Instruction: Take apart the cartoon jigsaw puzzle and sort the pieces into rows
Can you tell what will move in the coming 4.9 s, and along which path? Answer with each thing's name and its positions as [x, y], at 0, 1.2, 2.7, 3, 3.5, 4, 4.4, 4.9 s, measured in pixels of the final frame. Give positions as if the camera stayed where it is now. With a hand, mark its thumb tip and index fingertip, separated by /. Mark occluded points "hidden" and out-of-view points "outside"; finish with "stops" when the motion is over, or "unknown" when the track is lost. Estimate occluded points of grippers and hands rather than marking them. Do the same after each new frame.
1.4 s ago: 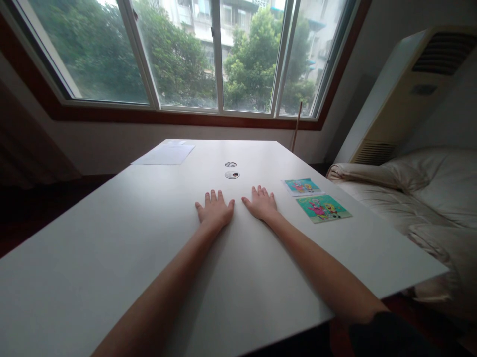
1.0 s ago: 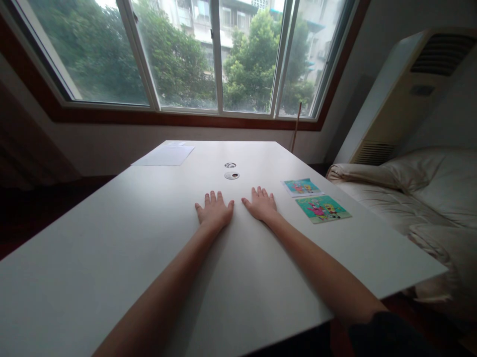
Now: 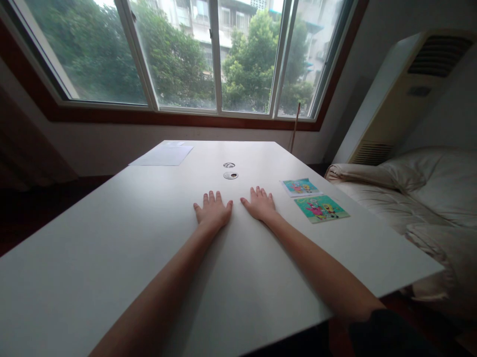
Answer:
cartoon jigsaw puzzle: [320, 208] [320, 208] [246, 242] [241, 245] [235, 245] [233, 245] [233, 243] [234, 247]

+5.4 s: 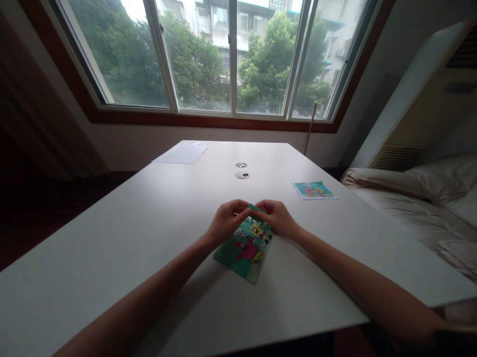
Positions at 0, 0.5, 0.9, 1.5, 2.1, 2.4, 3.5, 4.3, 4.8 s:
bunch of turquoise jigsaw pieces: [258, 210] [260, 204] [265, 201] [268, 203] [268, 205] [268, 206] [261, 202] stops
left hand: [253, 211]/[252, 209] [255, 202]/[252, 202] [260, 201]/[258, 200] [261, 204]/[257, 203] [264, 207]/[263, 207] [264, 205]/[264, 207] [257, 202]/[256, 200] [266, 206]/[265, 210] [259, 200]/[259, 206]
right hand: [253, 213]/[253, 212] [259, 205]/[261, 202] [269, 198]/[266, 201] [269, 200]/[267, 200] [266, 203]/[264, 202] [265, 205]/[266, 203] [264, 197]/[265, 201] [264, 200]/[260, 194] [265, 203]/[263, 197]

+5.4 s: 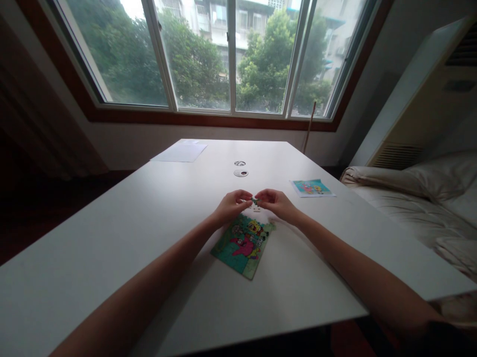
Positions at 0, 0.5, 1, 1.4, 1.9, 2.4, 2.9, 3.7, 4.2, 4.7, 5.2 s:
bunch of turquoise jigsaw pieces: [254, 201] [253, 202] [252, 209] [252, 209] [252, 209] [251, 207] [248, 204] [249, 204] [241, 202] [245, 204] [245, 204]
left hand: [253, 203]/[253, 199] [246, 198]/[246, 197] [246, 221]/[245, 218] [244, 225]/[246, 220] [231, 206]/[234, 204] [248, 207]/[251, 203] [244, 193]/[245, 196] [240, 203]/[243, 196] [233, 174]/[237, 176] [242, 211]/[244, 208] [254, 249]/[255, 236]
right hand: [256, 205]/[256, 199] [261, 203]/[260, 199] [275, 232]/[267, 220] [271, 220]/[267, 216] [273, 203]/[270, 204] [256, 211]/[256, 208] [254, 201]/[252, 197] [255, 207]/[253, 191] [239, 188]/[242, 177] [256, 214]/[259, 212] [264, 237]/[263, 226]

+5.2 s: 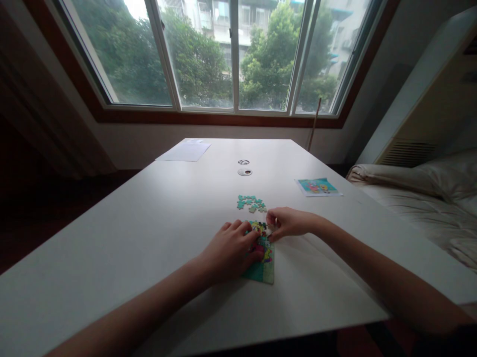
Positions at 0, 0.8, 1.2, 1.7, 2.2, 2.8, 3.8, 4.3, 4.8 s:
cartoon jigsaw puzzle: [253, 254] [253, 258] [252, 258] [252, 258] [253, 259] [253, 259] [259, 262] [262, 256] [256, 254]
left hand: [262, 254]/[262, 239] [257, 238]/[260, 226] [260, 229]/[259, 229] [262, 228]/[261, 228] [238, 206]/[240, 205] [243, 235]/[244, 230] [251, 232]/[249, 232] [252, 229]/[249, 228] [252, 225]/[247, 225]
right hand: [271, 240]/[270, 227] [266, 207]/[262, 205] [268, 209]/[268, 208] [262, 210]/[261, 210] [268, 212]/[267, 208] [267, 216]/[266, 215] [260, 235]/[259, 229] [260, 233]/[259, 225] [265, 228]/[266, 221]

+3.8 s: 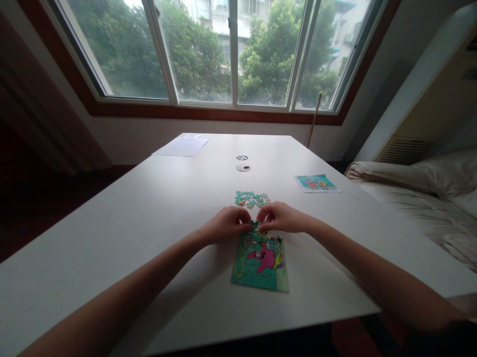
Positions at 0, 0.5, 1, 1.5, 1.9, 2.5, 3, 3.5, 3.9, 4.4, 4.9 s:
cartoon jigsaw puzzle: [259, 259] [263, 253] [257, 251] [260, 251] [258, 251] [259, 250] [259, 250] [261, 253] [261, 253] [259, 237] [261, 240]
left hand: [251, 228]/[249, 228] [252, 224]/[248, 223] [252, 220]/[247, 220] [256, 220]/[252, 222] [256, 221]/[254, 218] [249, 225]/[252, 215] [249, 219]/[248, 213] [252, 221]/[247, 212] [250, 230]/[250, 217] [251, 226]/[253, 218] [254, 229]/[254, 230]
right hand: [260, 231]/[259, 225] [261, 228]/[259, 220] [266, 224]/[267, 216] [255, 222]/[253, 213] [256, 223]/[254, 217] [260, 221]/[258, 219] [266, 202]/[262, 198] [252, 219]/[255, 221] [262, 207]/[260, 204] [259, 217]/[264, 219] [255, 212]/[260, 220]

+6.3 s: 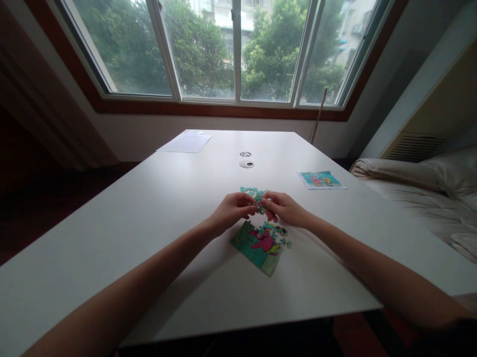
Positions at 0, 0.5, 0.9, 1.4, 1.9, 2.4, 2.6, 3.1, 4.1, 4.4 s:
left hand: [260, 208]/[257, 205] [250, 200]/[250, 196] [257, 199]/[254, 199] [237, 203]/[241, 195] [247, 205]/[244, 195] [255, 228]/[253, 216] [256, 237]/[256, 223] [258, 224]/[265, 220] [257, 210]/[257, 211] [254, 205]/[254, 206]
right hand: [261, 201]/[263, 211] [263, 202]/[265, 209] [263, 202]/[263, 209] [274, 223]/[266, 218] [271, 204]/[272, 203] [272, 226]/[271, 223] [272, 217]/[269, 214] [274, 221]/[273, 215] [263, 212]/[263, 208] [266, 206]/[263, 203]

